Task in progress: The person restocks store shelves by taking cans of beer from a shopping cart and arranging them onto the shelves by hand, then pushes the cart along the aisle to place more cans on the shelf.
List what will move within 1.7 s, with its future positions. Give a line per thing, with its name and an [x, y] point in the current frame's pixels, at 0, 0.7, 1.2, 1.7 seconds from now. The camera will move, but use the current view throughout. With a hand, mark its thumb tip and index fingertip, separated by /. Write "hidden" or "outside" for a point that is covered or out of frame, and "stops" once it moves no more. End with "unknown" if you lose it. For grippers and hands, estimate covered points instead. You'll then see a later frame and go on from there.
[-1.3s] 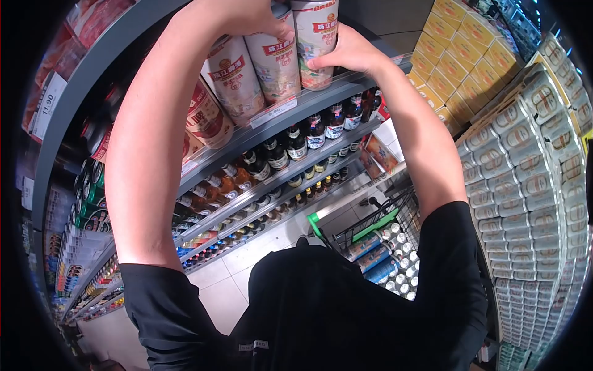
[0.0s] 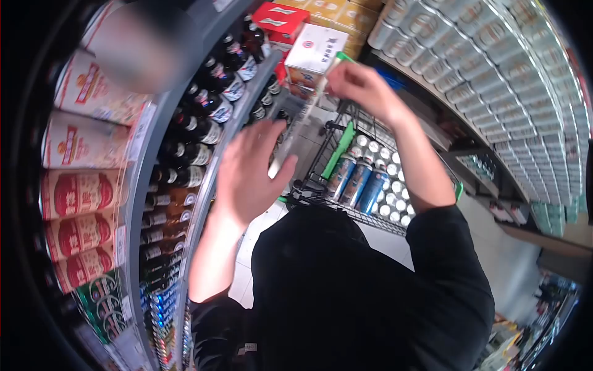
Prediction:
wire shopping cart with green trim: [371, 167] [387, 171] [384, 180] [401, 188]
left hand: [291, 160]/[282, 123] [293, 170]/[279, 142] [298, 157]/[294, 130] [324, 147]/[333, 123]
right hand: [333, 83]/[329, 82] [386, 229]/[388, 230] [375, 239]/[379, 238] [375, 246]/[374, 247]

